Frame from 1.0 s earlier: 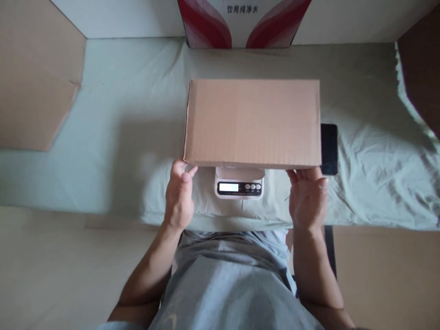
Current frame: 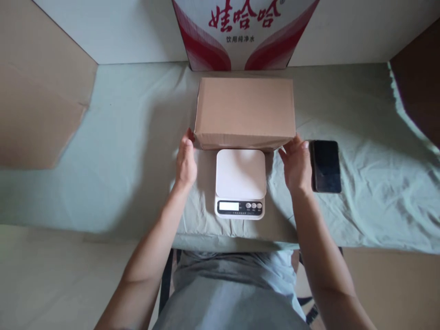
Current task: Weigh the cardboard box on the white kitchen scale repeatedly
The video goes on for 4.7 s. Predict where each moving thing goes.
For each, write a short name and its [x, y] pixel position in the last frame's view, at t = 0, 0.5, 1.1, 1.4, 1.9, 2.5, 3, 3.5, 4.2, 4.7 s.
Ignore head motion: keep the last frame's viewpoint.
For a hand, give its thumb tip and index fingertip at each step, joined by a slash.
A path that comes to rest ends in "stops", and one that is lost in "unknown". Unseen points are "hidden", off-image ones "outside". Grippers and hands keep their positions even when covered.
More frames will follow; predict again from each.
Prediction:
small brown cardboard box: [245, 112] [254, 96] [255, 149] [253, 154] [253, 152] [252, 155] [268, 114] [250, 104] [247, 111] [263, 118]
left hand: [187, 142]/[191, 129] [184, 133]/[203, 124] [179, 188]/[202, 178] [180, 192]/[201, 179] [190, 182]/[192, 171] [190, 199]/[185, 180] [213, 185]/[200, 156] [210, 154]/[205, 126] [190, 136]/[195, 127] [174, 168]/[189, 145]
right hand: [307, 142]/[288, 130] [321, 131]/[285, 124] [330, 193]/[295, 173] [322, 199]/[294, 176] [309, 196]/[290, 180] [307, 210]/[308, 184] [303, 194]/[319, 159] [281, 150]/[283, 129] [301, 140]/[292, 126] [344, 187]/[320, 152]

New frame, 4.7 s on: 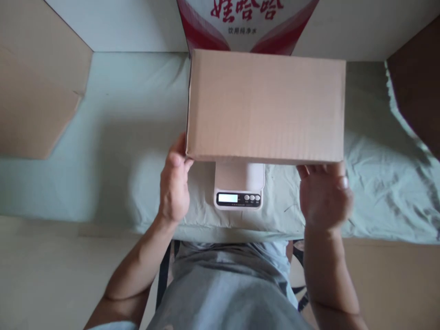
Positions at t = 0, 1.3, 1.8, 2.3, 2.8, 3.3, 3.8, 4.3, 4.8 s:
small brown cardboard box: [265, 108] [252, 146] [262, 124] [255, 94] [246, 104] [247, 103] [257, 95] [251, 145] [250, 144]
left hand: [177, 155]/[192, 134] [180, 184]/[193, 171] [195, 186]/[199, 152] [197, 128]/[204, 111] [214, 137]/[202, 122] [221, 138]/[203, 123] [188, 137]/[193, 115] [186, 181]/[189, 159] [194, 180]/[191, 164]
right hand: [341, 175]/[319, 143] [302, 187]/[290, 177] [324, 189]/[311, 159] [309, 129]/[294, 115] [299, 133]/[286, 119] [295, 133]/[287, 118] [340, 141]/[314, 114] [324, 193]/[305, 165] [298, 185]/[287, 175]

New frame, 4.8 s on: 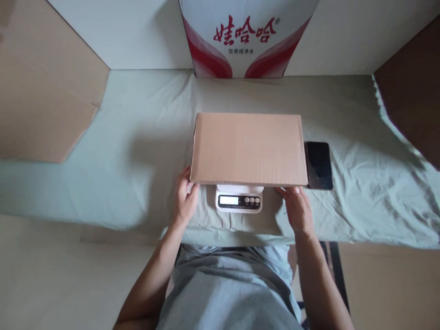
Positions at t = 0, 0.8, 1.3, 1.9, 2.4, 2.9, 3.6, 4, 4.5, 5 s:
small brown cardboard box: [249, 149] [258, 128] [252, 101] [246, 116] [247, 114] [252, 127] [249, 146] [250, 146] [262, 105] [250, 110]
left hand: [196, 184]/[194, 169] [186, 172]/[190, 151] [196, 127]/[197, 115] [195, 141]/[197, 132] [195, 132]/[206, 127] [192, 165]/[203, 157] [196, 181]/[199, 174] [194, 184]/[193, 174] [210, 163]/[207, 148] [207, 138]/[207, 128]
right hand: [295, 187]/[285, 178] [326, 186]/[315, 159] [301, 137]/[294, 118] [302, 138]/[286, 135] [297, 134]/[280, 133] [315, 168]/[289, 156] [302, 182]/[285, 175] [308, 186]/[294, 176] [323, 168]/[304, 146] [292, 142]/[283, 130]

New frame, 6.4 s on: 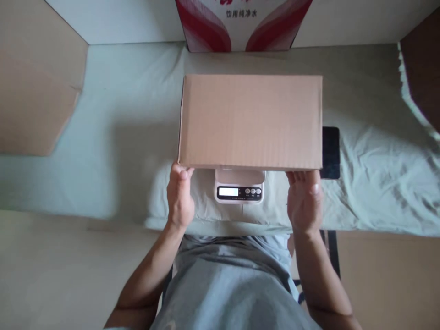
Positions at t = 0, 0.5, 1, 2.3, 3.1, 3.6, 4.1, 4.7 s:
small brown cardboard box: [251, 123] [252, 136] [253, 135] [248, 91] [254, 80] [257, 115] [254, 134] [253, 136]
left hand: [184, 174]/[194, 169] [183, 180]/[195, 173] [196, 183]/[200, 178] [213, 139]/[204, 116] [192, 115]/[202, 107] [186, 167]/[197, 165] [191, 181]/[195, 166] [196, 182]/[197, 173]
right hand: [317, 183]/[295, 158] [326, 193]/[308, 162] [305, 186]/[281, 174] [307, 130]/[284, 113] [321, 122]/[291, 108] [333, 182]/[301, 156] [321, 193]/[296, 167] [309, 186]/[290, 174]

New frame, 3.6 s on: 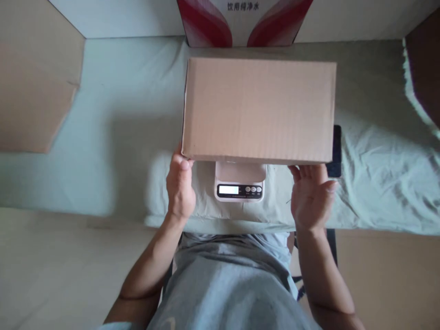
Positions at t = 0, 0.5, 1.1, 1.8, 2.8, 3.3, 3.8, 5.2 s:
small brown cardboard box: [258, 111] [255, 131] [254, 133] [278, 54] [252, 89] [270, 61] [258, 125] [255, 128]
left hand: [185, 164]/[197, 162] [191, 179]/[195, 164] [196, 180]/[197, 170] [194, 127]/[198, 110] [197, 128]/[196, 119] [175, 101]/[211, 97] [180, 174]/[202, 151] [180, 182]/[190, 158]
right hand: [336, 180]/[303, 153] [323, 191]/[298, 165] [311, 183]/[292, 172] [352, 137]/[325, 110] [290, 134]/[289, 117] [344, 122]/[311, 103] [327, 187]/[297, 162] [329, 192]/[308, 170]

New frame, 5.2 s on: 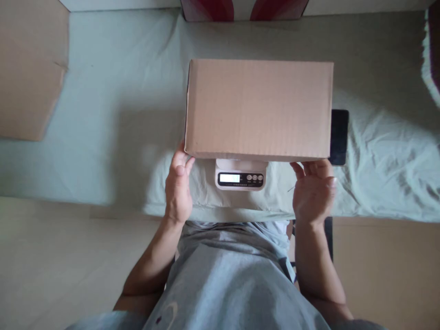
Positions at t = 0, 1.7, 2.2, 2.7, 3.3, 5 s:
small brown cardboard box: [258, 110] [251, 65] [249, 64] [258, 53] [259, 110] [256, 61]
left hand: [179, 167]/[188, 143] [200, 108]/[202, 97] [196, 108]/[195, 91] unknown
right hand: [335, 177]/[314, 155] [297, 117]/[284, 99] unknown

